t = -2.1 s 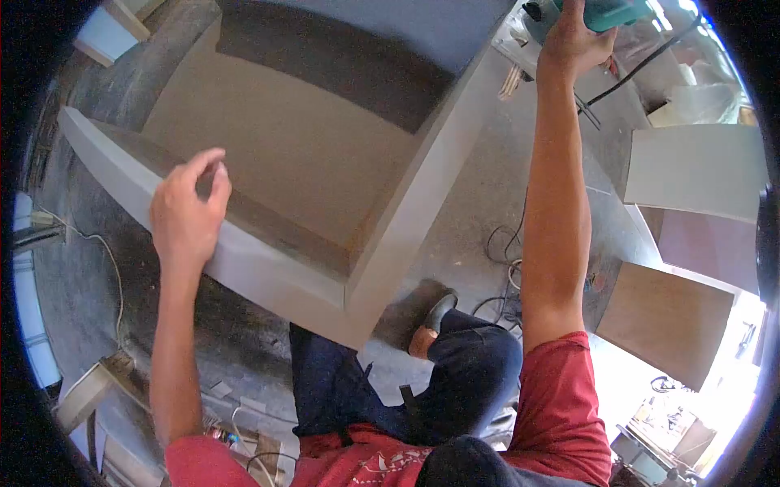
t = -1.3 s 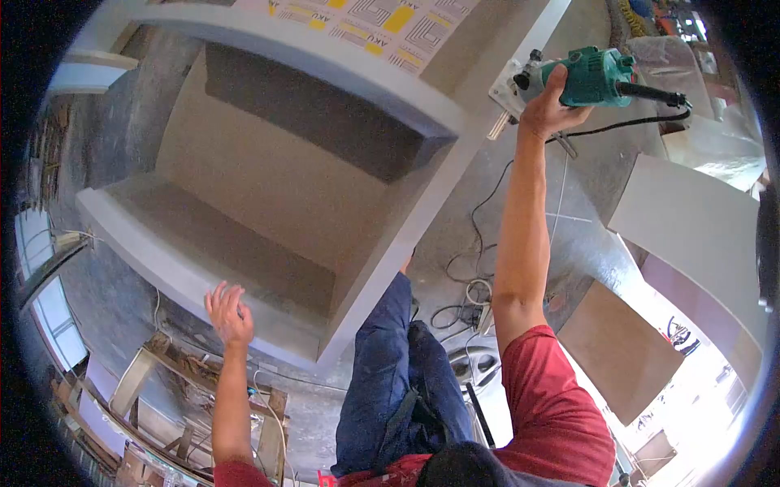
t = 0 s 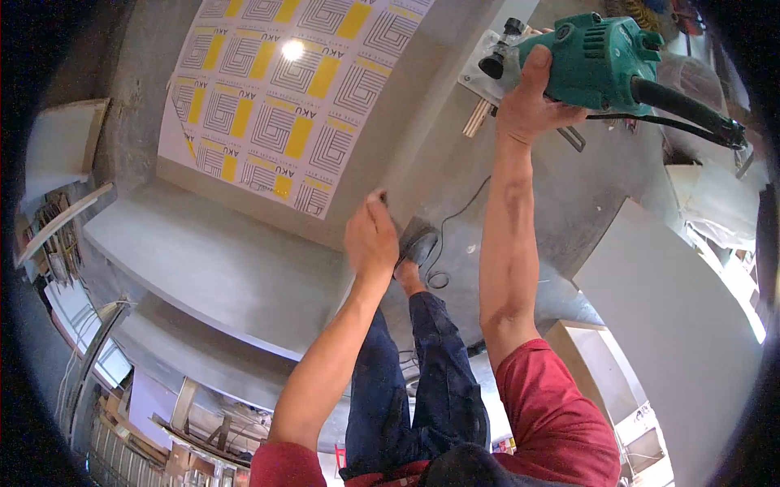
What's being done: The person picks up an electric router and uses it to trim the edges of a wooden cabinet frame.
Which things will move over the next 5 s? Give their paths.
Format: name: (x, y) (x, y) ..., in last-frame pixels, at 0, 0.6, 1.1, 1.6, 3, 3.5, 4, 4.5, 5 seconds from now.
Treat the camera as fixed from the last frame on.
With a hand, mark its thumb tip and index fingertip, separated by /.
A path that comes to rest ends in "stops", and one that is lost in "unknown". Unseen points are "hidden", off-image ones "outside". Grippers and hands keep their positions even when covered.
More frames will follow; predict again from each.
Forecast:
teal electric trim router: (585, 65) hidden hidden hidden (675, 74) hidden hidden hidden hidden
black power cord: (463, 209) outside outside outside (620, 31) hidden hidden hidden outside
left hand: (374, 198)/(382, 193) (373, 202)/(382, 201) outside outside outside outside outside outside outside

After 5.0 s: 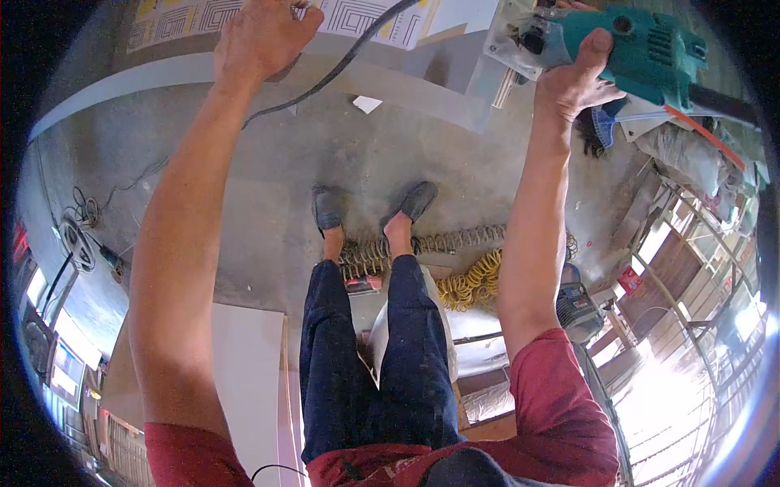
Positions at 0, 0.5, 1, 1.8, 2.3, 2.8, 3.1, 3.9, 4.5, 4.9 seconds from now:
teal electric trim router: (625, 51) (555, 207) (621, 83) (619, 78) hidden hidden hidden hidden hidden hidden
black power cord: (360, 46) (398, 104) (354, 71) (440, 37) outside outside hidden hidden hidden hidden
left hand: (313, 8)/(296, 13) (316, 13)/(300, 10) (316, 12)/(300, 10) (310, 13)/(300, 9) (309, 16)/(298, 19) outside unknown
right hand: (604, 36)/(598, 22) (527, 204)/(548, 135) (596, 73)/(594, 46) (562, 55)/(581, 41) outside unknown

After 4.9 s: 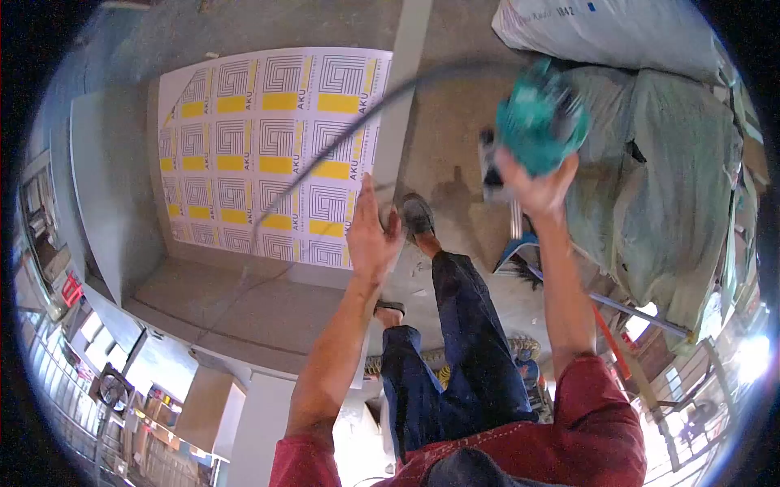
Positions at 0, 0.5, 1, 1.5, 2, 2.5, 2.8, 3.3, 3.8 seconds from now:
teal electric trim router: (539, 122) (508, 252) (472, 272) (420, 307) (395, 343) (378, 379) (369, 400) (387, 404) (421, 371)
black power cord: (347, 134) (384, 211) (309, 293) (304, 276) (299, 308) (307, 333) (305, 348) (326, 354) (302, 336)
left hand: (396, 211)/(366, 178) (409, 137)/(384, 112) (365, 263)/(358, 255) (352, 348)/(346, 347) (360, 387)/(363, 377) (362, 388)/(368, 376) (359, 388)/(360, 376) (322, 396)/(312, 394) (331, 304)/(329, 305)
right hand: (496, 152)/(521, 117) (480, 274)/(509, 244) (458, 293)/(476, 261) (417, 338)/(418, 302) (403, 362)/(398, 336) (393, 395)/(380, 372) (387, 409)/(364, 392) (401, 413)/(379, 397) (435, 381)/(394, 348)

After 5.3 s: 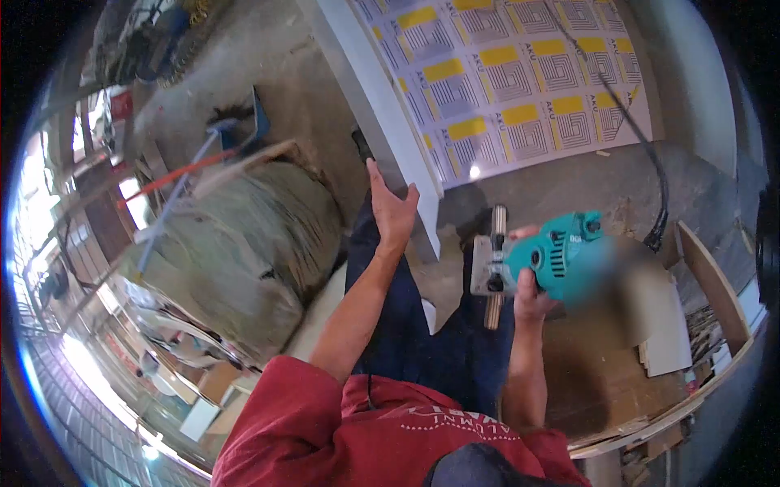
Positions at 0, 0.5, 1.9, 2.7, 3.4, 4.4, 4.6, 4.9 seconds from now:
teal electric trim router: (551, 258) (460, 270) (414, 274) (411, 223) (418, 258) outside outside outside
black power cord: (636, 128) (522, 192) (420, 241) (441, 250) (479, 205) outside outside hidden
left hand: (409, 187)/(366, 161) (410, 257)/(410, 238) (394, 253)/(407, 234) (397, 252)/(408, 234) (394, 250)/(406, 233) (305, 32)/(316, 28) (300, 28)/(306, 25) (308, 30)/(312, 27)
right hand: (517, 267)/(535, 229) (439, 288)/(458, 235) (400, 288)/(406, 245) (408, 281)/(410, 242) (404, 272)/(409, 230) outside outside outside

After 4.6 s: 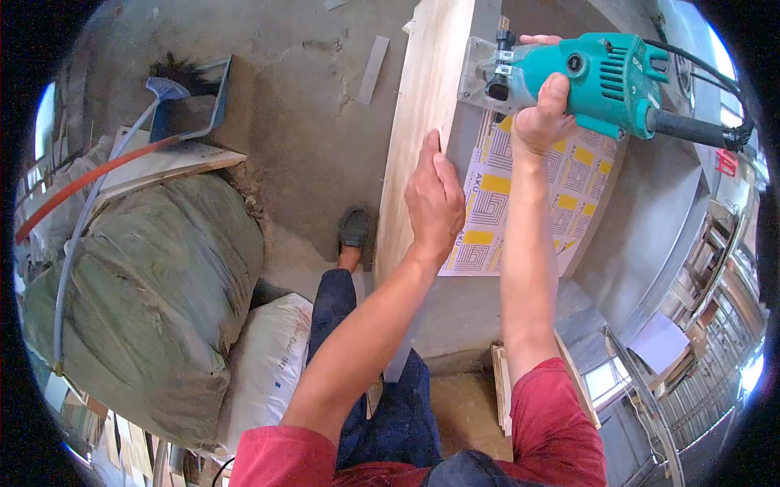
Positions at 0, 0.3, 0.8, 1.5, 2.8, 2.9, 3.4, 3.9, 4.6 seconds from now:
teal electric trim router: (585, 80) (589, 10) outside (502, 362) outside outside outside (544, 476) (640, 417)
black power cord: (704, 67) hidden (641, 52) (574, 182) (537, 467) (547, 476) (569, 477) (604, 461) (686, 368)
left hand: (438, 154)/(432, 131) (440, 158)/(432, 137) (442, 161)/(435, 142) (466, 173)/(436, 134) (283, 369)/(290, 360) (293, 381)/(298, 365) (445, 423)/(448, 408) (465, 401)/(458, 391) (709, 363)/(710, 355)
right hand: (556, 74)/(558, 47) outside outside (489, 372)/(499, 359) outside outside outside (535, 483)/(544, 475) (636, 422)/(639, 417)

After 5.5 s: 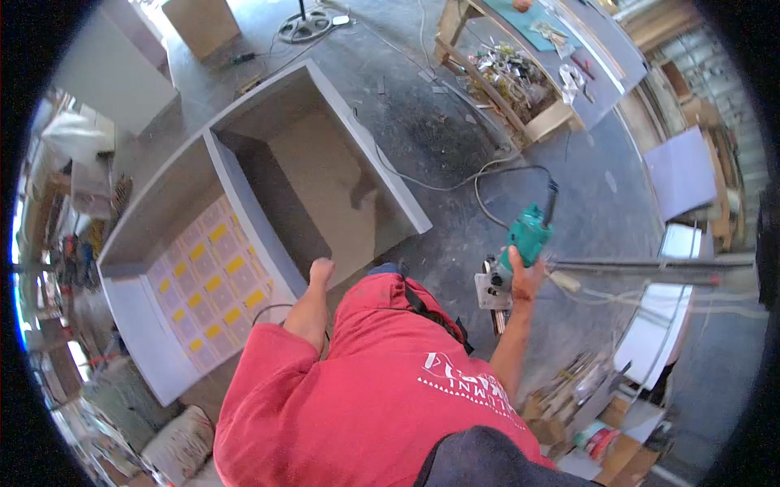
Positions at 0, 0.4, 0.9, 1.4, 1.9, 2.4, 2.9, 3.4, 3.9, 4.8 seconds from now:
teal electric trim router: (524, 241) (553, 163) (481, 149) (459, 183) (449, 204) (447, 207) (437, 197) (424, 180) (447, 217) (449, 221)
black power cord: (478, 183) (498, 111) (416, 127) (466, 138) (446, 173) (442, 180) (434, 172) (419, 156) (442, 191) (449, 194)
left hand: (331, 272)/(327, 271) (407, 204)/(397, 198) (420, 214)/(400, 212) (418, 228)/(411, 225) (420, 227)/(414, 222) (419, 227)/(415, 222) (420, 234)/(416, 223) stops
right hand: (505, 252)/(512, 243) (554, 158)/(540, 161) (478, 150)/(474, 149) (448, 196)/(444, 183) (439, 216)/(433, 200) (438, 218)/(434, 195) (424, 207)/(423, 188) (418, 190)/(413, 181) (444, 230)/(436, 205) (444, 236)/(439, 208)

